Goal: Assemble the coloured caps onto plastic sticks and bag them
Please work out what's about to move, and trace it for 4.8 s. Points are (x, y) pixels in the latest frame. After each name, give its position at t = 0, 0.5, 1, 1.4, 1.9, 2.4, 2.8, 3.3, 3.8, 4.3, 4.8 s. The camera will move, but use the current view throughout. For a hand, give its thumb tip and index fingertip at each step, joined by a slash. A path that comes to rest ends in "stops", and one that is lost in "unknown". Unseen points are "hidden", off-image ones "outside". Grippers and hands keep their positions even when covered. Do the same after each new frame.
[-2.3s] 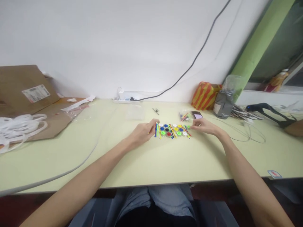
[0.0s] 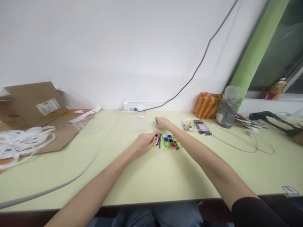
black plastic stick: (157, 122) (168, 130) (162, 134) (165, 136) (175, 132) (194, 132) (192, 139) (192, 140) stops
black round cap: (157, 122) (166, 133) (163, 137) (163, 138) (161, 137) (160, 137) (159, 138) (160, 139) (160, 137) (161, 138) (163, 140)
black round cap: hidden (164, 133) (160, 137) (161, 137) (159, 137) (158, 136) (158, 136) (158, 137) (158, 137) (159, 138) (160, 140)
left hand: (155, 138)/(159, 135) (161, 138)/(164, 132) (163, 139)/(160, 140) (163, 140)/(161, 141) (160, 137)/(158, 139) (160, 138)/(162, 137) (161, 141)/(158, 140) (161, 141)/(159, 141) (160, 140)/(161, 138) (163, 143)/(159, 140) (166, 145)/(163, 141)
right hand: (158, 125)/(157, 122) (164, 137)/(164, 132) (164, 137)/(162, 136) (163, 138)/(163, 140) (173, 130)/(176, 135) (189, 124)/(192, 130) (188, 130)/(191, 134) (188, 134)/(191, 138) (188, 133)/(190, 136) (186, 130)/(190, 136) (163, 140)/(162, 139)

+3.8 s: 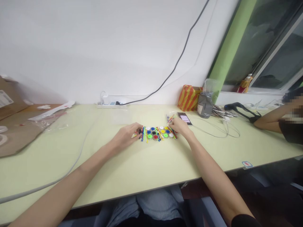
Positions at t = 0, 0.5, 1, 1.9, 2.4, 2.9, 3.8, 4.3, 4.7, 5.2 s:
black round cap: (140, 131) (141, 132) (143, 134) (184, 137) (180, 136) stops
small clear plastic bag: (170, 118) (170, 118) (170, 118) (170, 118) (170, 118) (171, 119) (157, 117) (156, 116) (153, 108) (146, 101)
left hand: (141, 134)/(142, 132) (144, 136)/(140, 134) (147, 138)/(144, 135) (141, 135)/(146, 128) (140, 134)/(145, 128) (140, 133)/(145, 128) (139, 131)/(144, 128) (135, 130)/(140, 125) (130, 130)/(136, 125) (134, 129)/(138, 130)
right hand: (171, 126)/(173, 128) (169, 123)/(172, 128) (143, 134)/(143, 133) (187, 138)/(185, 139) (179, 133)/(181, 136) (173, 122)/(171, 115) (161, 119)/(161, 116) (164, 115)/(168, 104) (162, 107)/(155, 91) (161, 93)/(151, 86)

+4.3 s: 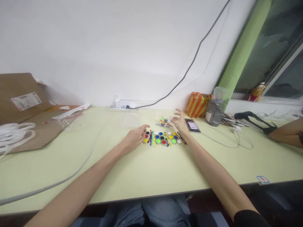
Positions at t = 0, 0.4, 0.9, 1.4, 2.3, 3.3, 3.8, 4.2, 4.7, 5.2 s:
small clear plastic bag: (164, 121) (162, 113) (156, 106) (141, 124) (131, 117) (127, 118) stops
blue plastic stick: hidden hidden hidden hidden hidden hidden (157, 122) (157, 122) (155, 119) (148, 124)
blue round cap: hidden hidden hidden hidden hidden hidden hidden (158, 122) (155, 119) (148, 123)
left hand: (145, 133)/(150, 129) (139, 133)/(145, 128) (143, 132)/(147, 133) (146, 128)/(148, 126) (131, 122)/(129, 117) (134, 132)/(134, 126) (133, 131)/(133, 124) (134, 131)/(136, 125) (133, 132)/(135, 126) (140, 130)/(139, 119)
right hand: (172, 120)/(176, 109) (171, 112)/(165, 97) (172, 99)/(162, 92) (149, 134)/(149, 132) (154, 131)/(156, 122) (158, 133)/(153, 123) (171, 127)/(165, 119) (163, 123)/(160, 121) (158, 121)/(156, 122) (148, 124)/(144, 124)

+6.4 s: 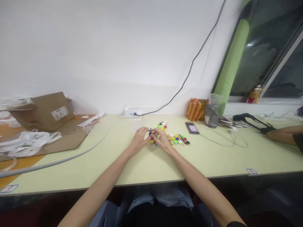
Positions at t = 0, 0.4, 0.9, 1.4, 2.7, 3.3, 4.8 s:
blue plastic stick: (151, 133) (152, 135) (154, 141) (154, 138) (155, 130) (155, 132) (145, 136)
blue round cap: (151, 134) (151, 137) (152, 139) (152, 140) (147, 135) (147, 135) (150, 135)
left hand: (150, 136)/(152, 133) (149, 136)/(152, 133) (151, 142)/(151, 143) (152, 144)/(151, 146) (147, 137)/(149, 134) (149, 135)/(152, 135) (140, 137)/(142, 137)
right hand: (151, 135)/(150, 133) (152, 136)/(150, 136) (151, 138)/(154, 138) (152, 141)/(154, 140) (155, 131)/(155, 132) (155, 131)/(156, 134) (164, 129)/(162, 127)

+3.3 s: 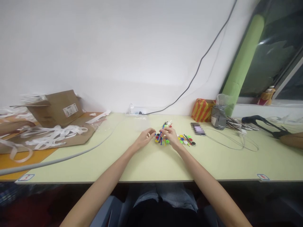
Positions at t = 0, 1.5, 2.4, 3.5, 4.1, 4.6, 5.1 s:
blue plastic stick: (160, 131) (150, 134) (150, 138) stops
yellow plastic stick: hidden (165, 126) (165, 126) (165, 126) (167, 125) (153, 128) (154, 130)
yellow round cap: hidden hidden hidden (165, 126) (159, 127) (154, 128) (155, 130)
left hand: (154, 134)/(157, 134) (144, 135)/(147, 135) (148, 136)/(151, 138) (142, 134)/(142, 130) (142, 135)/(143, 130) (154, 133)/(153, 128) (155, 133)/(156, 130)
right hand: (161, 130)/(161, 133) (169, 128)/(167, 127) (167, 130)/(164, 129) (169, 128)/(167, 120) (169, 126)/(169, 129) (151, 125)/(152, 128) (158, 127)/(159, 131)

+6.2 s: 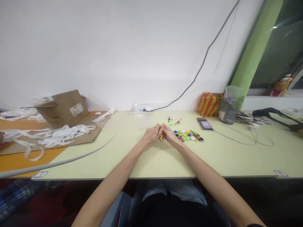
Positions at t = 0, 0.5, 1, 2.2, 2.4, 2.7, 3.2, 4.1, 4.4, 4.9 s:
yellow plastic stick: (161, 132) (162, 128) (165, 131) (175, 126) (175, 126) (175, 126) (175, 126) (175, 125) (173, 126) (171, 128)
yellow round cap: (160, 132) (161, 130) (155, 127) (158, 133) stops
left hand: (162, 130)/(161, 131) (162, 130)/(160, 131) (158, 127)/(157, 128) (159, 134)/(160, 133) (159, 133)/(160, 132) (160, 134)/(161, 133) (160, 134)/(158, 133) (162, 137)/(161, 132) (162, 137)/(160, 132) (154, 129)/(157, 129)
right hand: (159, 126)/(162, 130) (159, 126)/(162, 131) (163, 123)/(165, 127) (177, 119)/(176, 122) (177, 119)/(176, 122) (176, 119)/(175, 122) (176, 119)/(174, 122) (176, 119)/(174, 122) (174, 120)/(173, 122) (170, 120)/(168, 126)

